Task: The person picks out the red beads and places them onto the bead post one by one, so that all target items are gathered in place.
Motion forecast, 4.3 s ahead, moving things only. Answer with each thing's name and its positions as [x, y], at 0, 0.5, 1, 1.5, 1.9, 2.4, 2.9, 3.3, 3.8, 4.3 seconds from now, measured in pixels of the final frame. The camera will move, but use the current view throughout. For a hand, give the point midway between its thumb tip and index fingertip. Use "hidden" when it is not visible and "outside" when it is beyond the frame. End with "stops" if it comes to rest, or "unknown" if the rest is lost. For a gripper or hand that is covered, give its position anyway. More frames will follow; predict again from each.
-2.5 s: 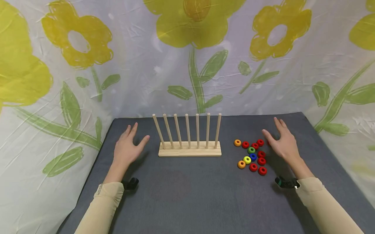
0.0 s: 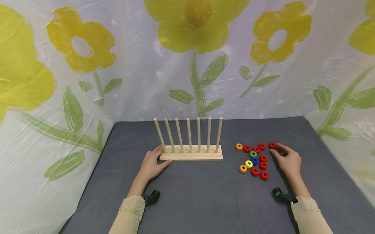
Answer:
red ring bead: [272, 146] [272, 145] [272, 146] [272, 145] [271, 144] [268, 142] [265, 140] [263, 138] [260, 137] [256, 137]
right hand: [268, 146] [267, 144] [266, 144] [266, 144] [264, 143] [262, 141] [259, 140] [257, 138] [253, 138] [250, 137]

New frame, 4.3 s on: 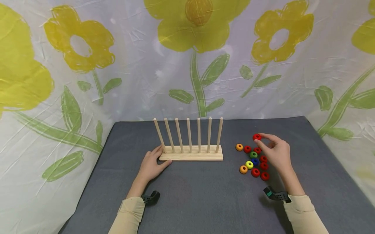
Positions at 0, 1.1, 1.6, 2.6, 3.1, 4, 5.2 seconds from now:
red ring bead: [257, 137] [248, 133] [246, 131] [243, 128] [239, 127] [234, 124] [231, 119]
right hand: [251, 137] [242, 133] [240, 131] [236, 128] [234, 127] [229, 125] [225, 120]

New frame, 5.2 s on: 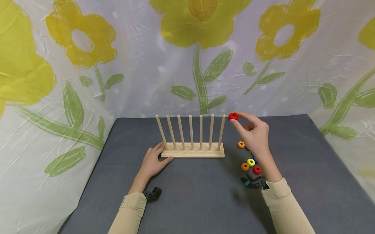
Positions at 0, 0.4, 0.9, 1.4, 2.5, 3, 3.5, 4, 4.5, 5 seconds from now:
red ring bead: [234, 116] [232, 115] [227, 114] [226, 113] [224, 117] [219, 148] stops
right hand: [227, 117] [226, 116] [222, 115] [220, 114] [218, 117] [218, 117] [219, 118] [225, 123] [231, 132] [237, 136]

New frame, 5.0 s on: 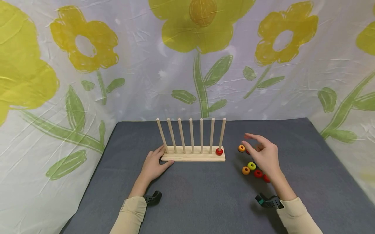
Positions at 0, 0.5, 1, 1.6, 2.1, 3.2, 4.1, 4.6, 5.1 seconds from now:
right hand: [237, 139] [253, 136] [265, 141] [263, 146] stops

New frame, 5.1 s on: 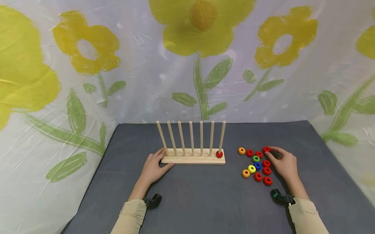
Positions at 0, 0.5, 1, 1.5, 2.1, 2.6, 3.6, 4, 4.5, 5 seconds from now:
red ring bead: [266, 150] [266, 149] [266, 147] [266, 141] [259, 140] [247, 141] [237, 134] [235, 131] [233, 128] [233, 126]
right hand: [261, 149] [262, 149] [260, 146] [260, 142] [253, 141] [242, 142] [232, 134] [230, 132] [229, 129] [229, 127]

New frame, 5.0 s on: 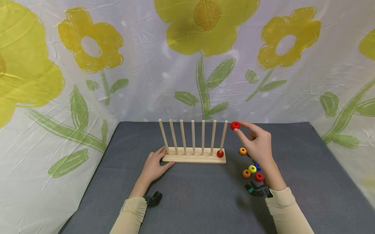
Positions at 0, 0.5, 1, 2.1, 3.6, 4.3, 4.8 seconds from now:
red ring bead: [235, 125] [234, 122] [231, 121] [226, 121] [221, 151] stops
right hand: [231, 127] [230, 123] [226, 122] [221, 122] [223, 124] [230, 127] [241, 132]

